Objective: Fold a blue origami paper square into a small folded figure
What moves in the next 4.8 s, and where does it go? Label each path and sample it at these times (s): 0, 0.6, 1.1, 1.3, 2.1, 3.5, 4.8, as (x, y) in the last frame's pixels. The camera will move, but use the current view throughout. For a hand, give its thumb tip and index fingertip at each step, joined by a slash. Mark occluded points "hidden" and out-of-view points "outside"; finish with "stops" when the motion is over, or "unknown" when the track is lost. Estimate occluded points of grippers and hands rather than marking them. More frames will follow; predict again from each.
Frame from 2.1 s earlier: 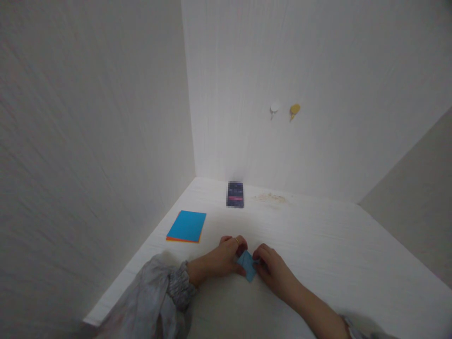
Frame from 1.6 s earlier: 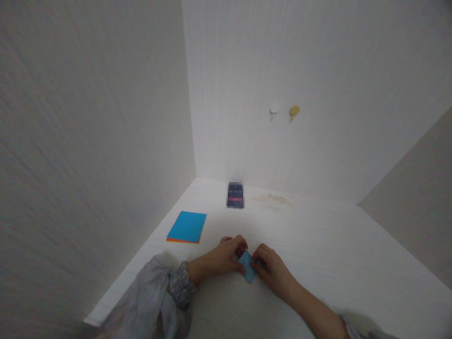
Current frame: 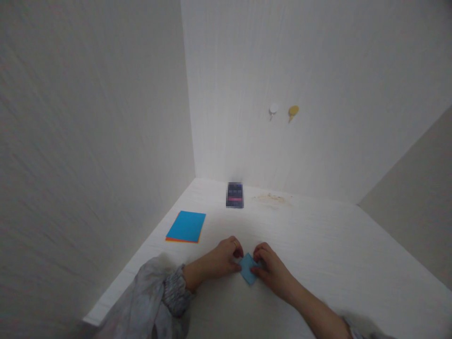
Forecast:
left hand: (239, 270)/(243, 258) (239, 273)/(243, 261) (240, 273)/(245, 258) (240, 274)/(248, 261) (244, 278)/(253, 277) (241, 275)/(247, 271) (241, 276)/(246, 273)
right hand: (256, 268)/(256, 264) (255, 279)/(255, 267) (252, 282)/(253, 271) (251, 282)/(253, 271) (261, 279)/(252, 276) (259, 289)/(250, 287) (263, 289)/(246, 288)

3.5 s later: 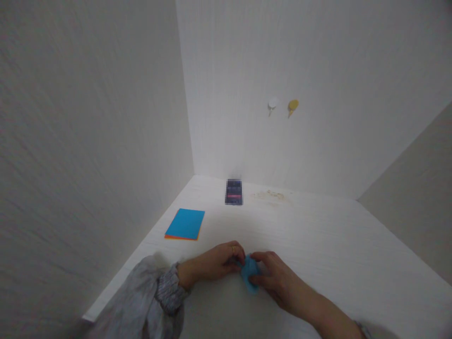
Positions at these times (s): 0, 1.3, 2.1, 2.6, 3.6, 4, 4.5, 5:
folded light blue origami paper: (249, 271) (249, 272) (248, 272) (249, 271) (251, 273) (249, 277) (248, 280) (248, 281)
left hand: (241, 270)/(246, 266) (240, 271)/(246, 268) (242, 276)/(247, 270) (246, 279)/(247, 268) (245, 275)/(252, 275) (245, 281)/(247, 279) (246, 283)/(248, 281) (241, 283)/(247, 282)
right hand: (259, 284)/(249, 282) (262, 284)/(245, 283) (262, 286)/(247, 286) (257, 286)/(249, 287) (256, 284)/(252, 288) (255, 285)/(250, 288) (252, 286)/(247, 289) (252, 287)/(247, 292)

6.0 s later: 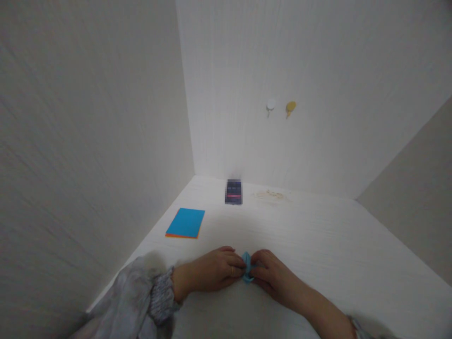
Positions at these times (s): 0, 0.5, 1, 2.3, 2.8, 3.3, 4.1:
left hand: (241, 280)/(249, 281) (241, 287)/(251, 278) (244, 280)/(249, 279) (244, 283)/(250, 279) (244, 281)/(247, 279) (245, 280)/(246, 277) (240, 290)/(252, 277)
right hand: (253, 280)/(248, 279) (255, 281)/(248, 278) (252, 281)/(246, 277) (251, 280)/(243, 280) (249, 281)/(244, 283) (249, 282)/(245, 286) (262, 272)/(257, 275)

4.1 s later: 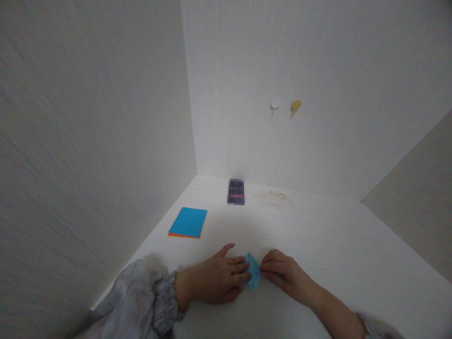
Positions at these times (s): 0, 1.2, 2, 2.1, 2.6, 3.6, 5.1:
folded light blue origami paper: (253, 270) (251, 273) (250, 275) (249, 275) (248, 275) (247, 280) (245, 272)
left hand: (242, 292)/(254, 279) (241, 293)/(255, 285) (240, 294)/(251, 290) (239, 294)/(250, 290) (240, 293)/(250, 290) (234, 306)/(250, 300) (235, 318)/(245, 304)
right hand: (264, 275)/(260, 277) (263, 287)/(256, 280) (255, 295)/(254, 299) (255, 296)/(253, 300) (253, 298)/(250, 302) (256, 286)/(250, 284) (257, 295)/(247, 290)

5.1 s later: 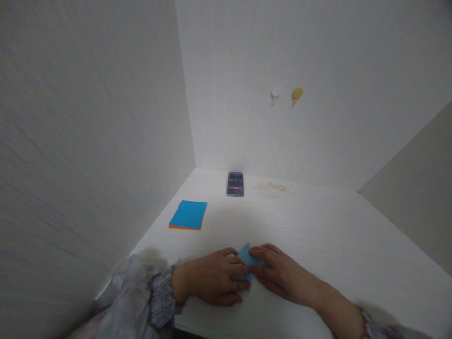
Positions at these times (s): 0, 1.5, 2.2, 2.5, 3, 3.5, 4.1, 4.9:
left hand: (240, 303)/(249, 289) (237, 313)/(250, 293) (236, 309)/(250, 287) (236, 313)/(251, 287) (236, 315)/(252, 291) (235, 311)/(251, 288) (236, 315)/(251, 290) (232, 316)/(251, 290)
right hand: (260, 281)/(250, 277) (257, 283)/(242, 265) (258, 280)/(244, 256) (255, 269)/(245, 244) (253, 264)/(244, 243) (263, 280)/(248, 265) (255, 257)/(245, 247) (253, 268)/(239, 257)

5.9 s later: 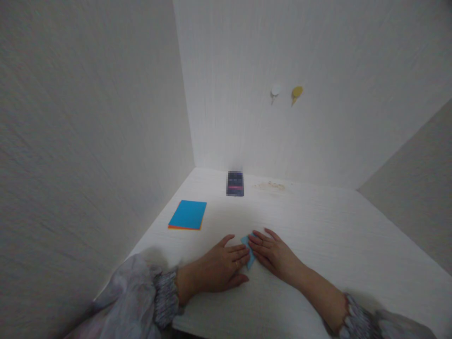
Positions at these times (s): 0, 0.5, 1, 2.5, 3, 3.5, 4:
left hand: (247, 281)/(254, 258) (248, 288)/(253, 264) (250, 292)/(254, 263) (248, 307)/(257, 268) (246, 310)/(254, 269) stops
right hand: (257, 255)/(246, 246) (255, 256)/(246, 245) (255, 256)/(245, 244) (256, 261)/(246, 248) (256, 241)/(248, 232) (260, 259)/(250, 255) (259, 240)/(251, 235)

